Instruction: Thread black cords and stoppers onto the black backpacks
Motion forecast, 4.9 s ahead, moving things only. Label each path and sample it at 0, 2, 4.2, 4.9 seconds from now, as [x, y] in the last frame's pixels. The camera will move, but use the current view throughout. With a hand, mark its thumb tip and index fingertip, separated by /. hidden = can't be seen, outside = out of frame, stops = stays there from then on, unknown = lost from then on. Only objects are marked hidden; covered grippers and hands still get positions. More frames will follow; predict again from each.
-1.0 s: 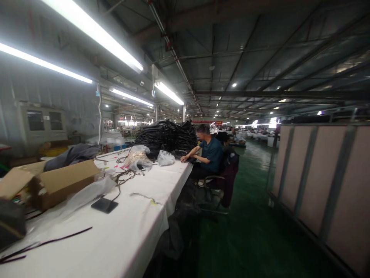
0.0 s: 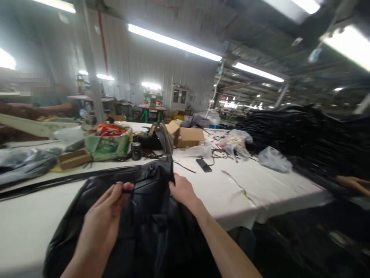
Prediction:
black backpack: [133, 228] [141, 201] [144, 194] [147, 216]
thin black cord: [145, 183] [133, 204] [126, 195] [146, 225]
left hand: [121, 192]/[124, 189] [122, 198]/[124, 197] [115, 204]/[125, 196] [141, 241]/[154, 215]
right hand: [171, 184]/[172, 181] [153, 201]/[150, 198] [134, 202]/[132, 190] [142, 233]/[141, 202]

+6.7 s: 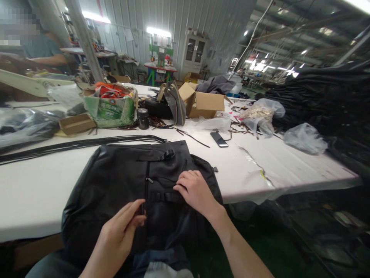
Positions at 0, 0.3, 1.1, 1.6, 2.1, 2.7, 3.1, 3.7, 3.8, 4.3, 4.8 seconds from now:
black backpack: [142, 197] [143, 194] [142, 196] [144, 198] [144, 195] [147, 193] [147, 190] [149, 192] [149, 192] [147, 193] [147, 196]
thin black cord: [162, 184] [154, 203] [150, 205] [155, 192] [157, 183] [162, 177] [167, 174] [167, 176] [167, 176] [165, 177] [165, 178]
left hand: [140, 215]/[147, 202] [150, 212]/[154, 199] [148, 216]/[156, 199] [151, 212]/[158, 202] [151, 202]/[156, 195] [157, 182]/[162, 174] [162, 182]/[169, 172] [163, 181]/[168, 172] stops
right hand: [176, 185]/[178, 187] [156, 198]/[155, 207] [146, 206]/[156, 223] [159, 185]/[159, 195] [164, 170]/[161, 171] [169, 176]/[165, 175] [172, 175]/[168, 175] [172, 177]/[170, 176] [172, 176]/[170, 176] [170, 179]/[167, 178] [169, 178]/[167, 179]

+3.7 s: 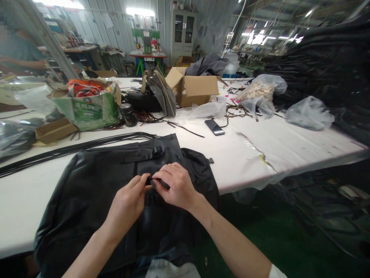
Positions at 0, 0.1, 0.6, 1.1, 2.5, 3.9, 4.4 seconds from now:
left hand: [147, 185]/[152, 175] [147, 185]/[153, 175] [146, 186]/[150, 176] [147, 188]/[151, 178] [142, 182]/[143, 172] [143, 187]/[146, 177] [144, 188]/[147, 178]
right hand: [155, 180]/[154, 179] [155, 179]/[154, 179] [154, 182]/[150, 182] [153, 182]/[150, 183] [149, 190]/[155, 190] [154, 185]/[147, 186] [155, 183]/[148, 186]

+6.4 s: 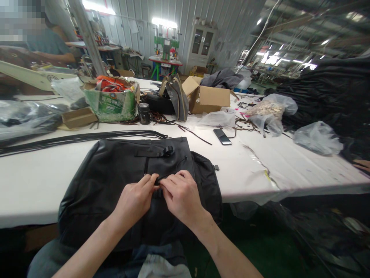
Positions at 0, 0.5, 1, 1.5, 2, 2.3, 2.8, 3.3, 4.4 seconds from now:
thin black cord: [158, 181] [158, 183] [157, 184] [156, 186] [153, 186] [152, 185] [153, 185] [151, 184] [149, 164]
left hand: [155, 184]/[159, 176] [156, 188]/[158, 178] [153, 180]/[155, 188] [155, 185]/[149, 201] [153, 190]/[143, 204] [149, 187]/[148, 201] [153, 188]/[152, 197] [143, 186]/[136, 200] [122, 153]/[112, 172]
right hand: [163, 184]/[160, 188] [163, 185]/[158, 188] [162, 184]/[160, 185] [161, 187]/[157, 188] [151, 196]/[149, 183] [150, 198]/[150, 185] [150, 195]/[149, 184] [156, 193]/[155, 181] [180, 175]/[177, 170]

